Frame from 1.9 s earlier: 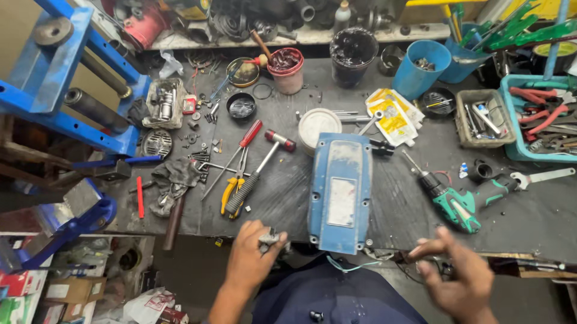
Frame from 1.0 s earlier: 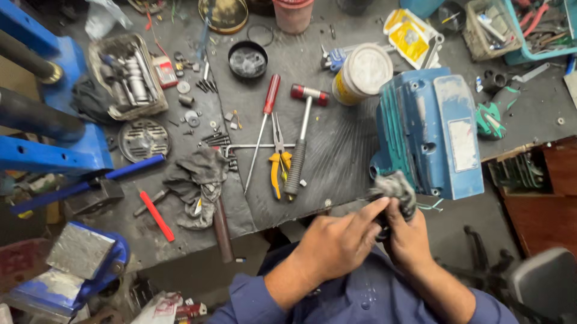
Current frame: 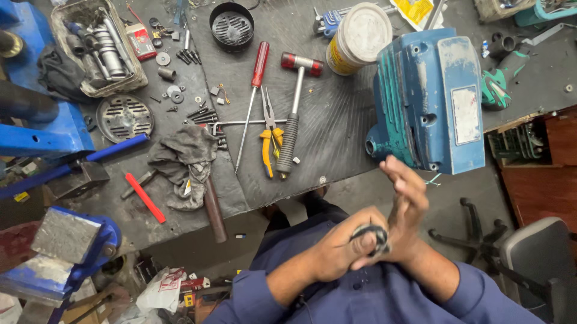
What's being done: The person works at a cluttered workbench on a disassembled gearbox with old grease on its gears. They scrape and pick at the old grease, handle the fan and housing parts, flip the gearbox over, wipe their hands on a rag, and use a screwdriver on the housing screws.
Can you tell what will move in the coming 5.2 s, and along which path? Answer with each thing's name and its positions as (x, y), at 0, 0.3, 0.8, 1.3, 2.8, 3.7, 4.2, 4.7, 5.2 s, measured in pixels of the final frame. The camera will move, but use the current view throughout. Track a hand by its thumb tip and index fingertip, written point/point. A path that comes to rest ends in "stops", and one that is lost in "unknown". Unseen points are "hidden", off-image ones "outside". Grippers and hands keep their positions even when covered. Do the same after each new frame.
black and white striped rag: (371, 239) (337, 219) (336, 124) stops
dirty grey rag: (184, 164) (184, 164) (184, 164) (182, 146) (145, 162) stops
long silver hex key: (248, 122) (248, 122) (248, 122) (248, 122) (251, 150) (251, 150) (250, 151) (253, 128) (253, 128)
left hand: (375, 237)/(385, 236) (340, 218)/(327, 194) (296, 144)/(286, 125) (200, 168)/(169, 153) (208, 113)/(204, 107) (206, 124)/(210, 121) (203, 126)/(208, 119) (271, 184)/(276, 176) (302, 190)/(307, 181)
right hand: (353, 260)/(401, 186) (368, 202)/(390, 178) (345, 187)/(349, 167) (296, 198)/(290, 183) (246, 143)/(250, 136) (245, 145)/(249, 137) (243, 146)/(247, 138) (280, 177)/(275, 163) (318, 196)/(324, 184)

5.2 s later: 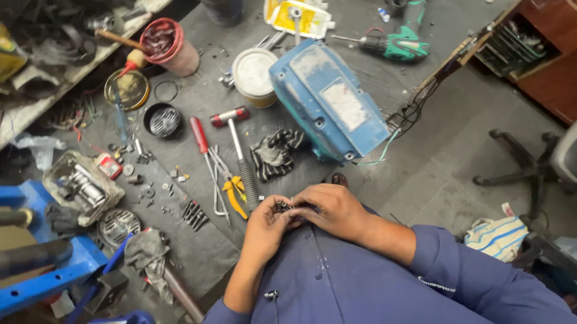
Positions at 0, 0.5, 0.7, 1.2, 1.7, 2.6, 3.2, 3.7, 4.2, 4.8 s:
dark housing bolt: hidden (377, 169) (395, 135) (383, 130) (383, 128) (387, 124) stops
dark housing bolt: hidden (310, 189) (320, 174) (352, 152) stops
dark housing bolt: hidden hidden hidden hidden hidden (424, 108) (374, 71) (366, 74) (362, 79) (373, 76)
dark housing bolt: hidden hidden hidden hidden hidden (399, 140) (320, 131) (317, 119) hidden hidden
left hand: (291, 211)/(292, 202) (306, 188)/(305, 183) (313, 179)/(304, 169) (330, 177)/(338, 158) (299, 183)/(297, 175) (395, 155)/(390, 142) (306, 134)/(299, 134) (312, 124)/(305, 126) (337, 131)/(350, 109) (354, 122)/(358, 110)
right hand: (295, 215)/(295, 201) (386, 176)/(390, 165) (404, 138)/(409, 128) (388, 134)/(395, 123) (385, 140)/(385, 130) (402, 144)/(404, 132) (367, 87)/(368, 74) (372, 84)/(370, 76) (398, 74)/(399, 66) (418, 69)/(420, 62)

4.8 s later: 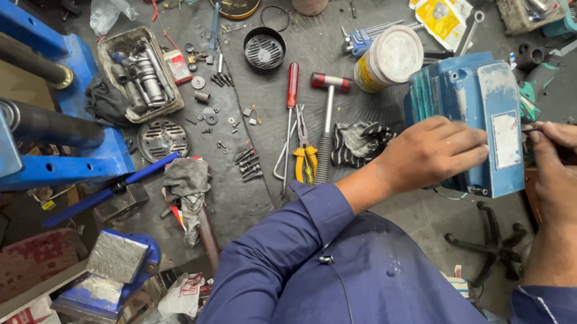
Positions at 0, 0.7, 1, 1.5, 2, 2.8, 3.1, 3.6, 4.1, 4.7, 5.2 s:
dark housing bolt: (528, 128) (508, 128) (497, 129) (499, 130) (524, 131) stops
dark housing bolt: hidden hidden hidden hidden hidden hidden hidden (484, 81) (455, 69) (425, 64) (437, 67)
dark housing bolt: hidden hidden hidden hidden hidden hidden hidden (429, 61) (407, 67) (351, 80) (365, 79)
left hand: (467, 157)/(483, 149) (297, 133)/(305, 115) (236, 159)/(231, 151) (238, 144)/(233, 148) (240, 152)/(233, 145) (255, 134)/(249, 129) (467, 118)/(469, 100) (512, 77)/(504, 53) (473, 63)/(466, 46) (389, 75)/(383, 69) (413, 84)/(415, 75)
right hand: (535, 135)/(542, 130) (504, 125)/(498, 126) (481, 119)/(478, 123) (486, 135)/(483, 130) (491, 142)/(497, 128) (508, 132)/(520, 115) (535, 112)/(566, 85) (528, 74)/(540, 55) (491, 66)/(492, 53) (454, 55)/(453, 44) (461, 74)/(463, 67)

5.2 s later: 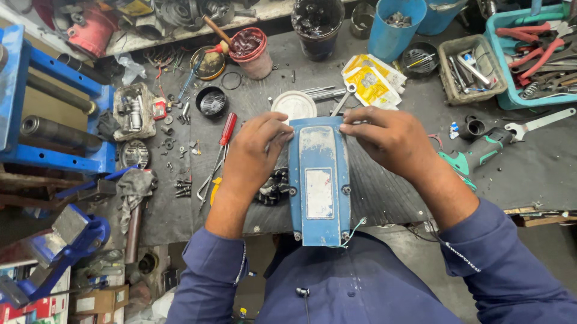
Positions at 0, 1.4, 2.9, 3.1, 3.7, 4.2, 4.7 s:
long silver hex key: (210, 176) (210, 176) (210, 176) (210, 175) (192, 205) (324, 236) (420, 102)
dark housing bolt: (343, 127) (336, 117) (341, 129) stops
dark housing bolt: (291, 131) (322, 113) (364, 136) hidden hidden hidden hidden
left hand: (287, 137)/(284, 129) (309, 120)/(313, 115) (230, 187)/(225, 186) (226, 191)/(220, 192) (189, 207)/(207, 194) (303, 237)/(296, 228) (338, 215)/(334, 191)
right hand: (355, 135)/(345, 129) (355, 114)/(359, 113) (476, 239)/(475, 225) (471, 248)/(479, 237) (423, 242)/(446, 240) (364, 231)/(364, 224) (423, 115)/(426, 119)

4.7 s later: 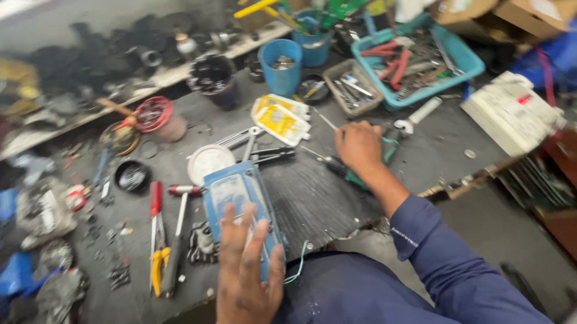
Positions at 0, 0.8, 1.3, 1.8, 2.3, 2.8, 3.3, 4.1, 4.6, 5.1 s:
black and white striped rag: (204, 243) (204, 243) (204, 243) (216, 230) outside outside outside outside outside outside
long silver hex key: (326, 121) (326, 139) (326, 139) (326, 139) (326, 139) (326, 139) (326, 139) hidden hidden hidden
left hand: (274, 249)/(261, 229) (293, 260)/(204, 239) outside (224, 243)/(219, 230) outside outside outside outside outside outside
right hand: (335, 130)/(339, 133) (344, 238)/(320, 197) (353, 163)/(340, 122) (370, 195)/(377, 152) outside (393, 323)/(370, 320) outside outside outside outside

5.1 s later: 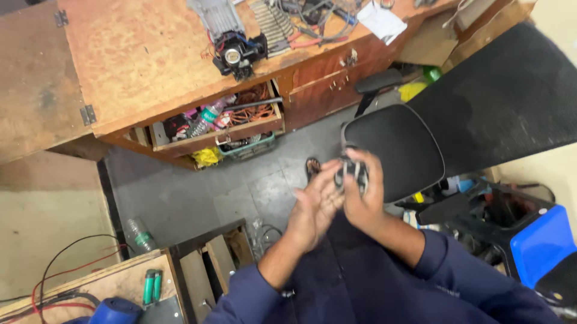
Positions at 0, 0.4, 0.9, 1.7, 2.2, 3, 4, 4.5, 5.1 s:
black and white striped rag: (352, 176) (345, 128) (316, 81) (276, 182) (271, 219) (259, 159) (305, 227) (337, 273) outside
blue-handled screwdriver: hidden hidden hidden hidden hidden (361, 19) (280, 175) (321, 239) (309, 310)
left hand: (311, 190)/(339, 168) (355, 148)/(356, 113) (299, 44)/(327, 61) (277, 160)/(266, 153) (261, 197)/(254, 198) (224, 151)/(241, 137) (297, 218)/(291, 219) (331, 278)/(320, 277) outside
right hand: (346, 172)/(350, 153) (371, 111)/(333, 117) (355, 77)/(329, 70) outside outside (353, 24)/(348, 24) (285, 184)/(275, 182) (333, 243)/(319, 245) (315, 301)/(303, 311)

